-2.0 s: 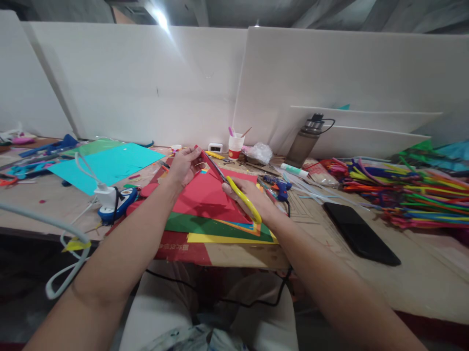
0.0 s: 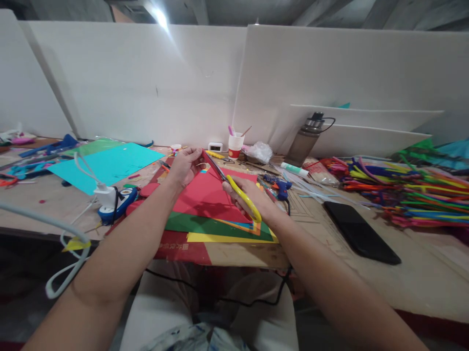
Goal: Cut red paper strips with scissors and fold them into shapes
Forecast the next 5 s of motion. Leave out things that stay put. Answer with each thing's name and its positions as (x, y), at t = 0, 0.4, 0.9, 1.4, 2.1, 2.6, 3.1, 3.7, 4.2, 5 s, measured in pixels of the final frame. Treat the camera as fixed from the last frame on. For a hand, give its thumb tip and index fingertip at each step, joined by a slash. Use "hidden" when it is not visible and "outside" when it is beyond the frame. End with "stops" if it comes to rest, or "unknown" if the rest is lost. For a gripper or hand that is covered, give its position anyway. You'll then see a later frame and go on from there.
yellow-handled scissors: (234, 188) (235, 188) (234, 187) (236, 187) (236, 187) (237, 187) (237, 187) (237, 187) (241, 187) (247, 189)
bunch of red paper strips: (210, 164) (212, 165) (212, 165) (212, 165) (213, 167) (214, 168) (215, 170) (216, 172) (218, 175) (209, 171)
right hand: (220, 183)/(227, 193) (220, 184)/(228, 192) (221, 183)/(229, 193) (221, 183)/(227, 191) (221, 183)/(226, 191) (221, 183)/(227, 191) (222, 183)/(228, 192) (222, 183)/(227, 191) (221, 181)/(223, 189) (242, 185)/(247, 185)

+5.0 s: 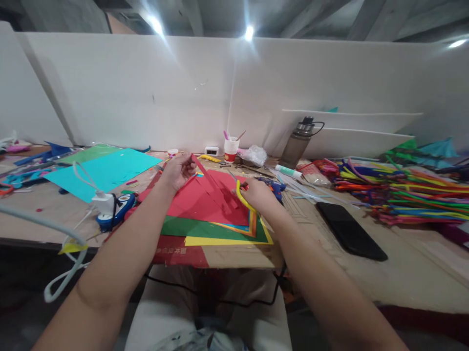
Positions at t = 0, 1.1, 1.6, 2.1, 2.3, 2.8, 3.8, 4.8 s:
yellow-handled scissors: (241, 194) (238, 179) stops
bunch of red paper strips: (206, 175) (202, 189) (203, 186) (202, 187) (203, 179) (208, 180) (186, 161) (196, 175)
left hand: (192, 153)/(190, 157) (194, 170)/(188, 169) (196, 165)/(195, 174) (197, 173)/(195, 179) (198, 172)/(197, 180) (199, 165)/(204, 175) (186, 156)/(185, 160) (199, 175)/(196, 178)
right hand: (238, 188)/(243, 189) (211, 203)/(217, 203) (213, 200)/(218, 199) (213, 198)/(214, 199) (210, 191)/(215, 194) (208, 185)/(212, 188) (215, 199)/(217, 199) (220, 189)/(221, 193)

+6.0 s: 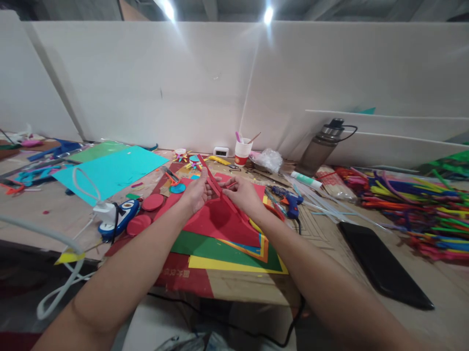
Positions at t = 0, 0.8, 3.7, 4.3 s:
bunch of red paper strips: (216, 187) (210, 190) (136, 221) (136, 221)
left hand: (205, 167)/(221, 179) (210, 173)/(215, 174) (262, 252)/(270, 252) (256, 239)/(260, 241)
right hand: (224, 191)/(225, 187) (218, 195)/(225, 202) (181, 207)/(175, 199) (202, 172)/(198, 173)

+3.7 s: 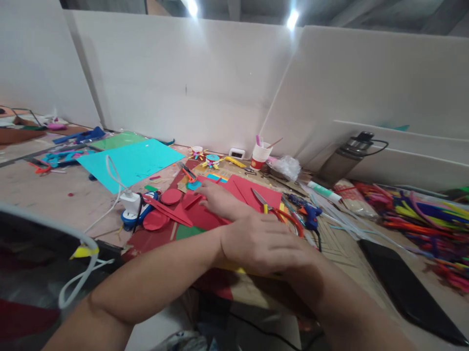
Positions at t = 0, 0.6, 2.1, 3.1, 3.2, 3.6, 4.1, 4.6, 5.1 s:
yellow-handled scissors: (273, 211) (273, 211) (273, 211) (270, 202) (276, 189) (278, 199) (271, 208) stops
long red paper strip: hidden hidden (241, 173) (230, 169) (233, 174) (231, 174) (225, 164) (232, 167) (232, 167)
left hand: (292, 258)/(300, 259) (288, 244)/(291, 246) (255, 184)/(247, 185) (233, 167)/(226, 167) (233, 166)/(226, 167) (237, 172)/(230, 174) (225, 161)/(224, 164) (233, 166)/(231, 167) (236, 167)/(232, 168)
right hand: (198, 203)/(192, 195) (223, 170)/(219, 171) (248, 193)/(251, 195) (273, 205)/(269, 194) (270, 203)/(265, 185) (264, 202)/(262, 192) (258, 207)/(257, 210) (258, 208)/(258, 214) (257, 210)/(261, 217)

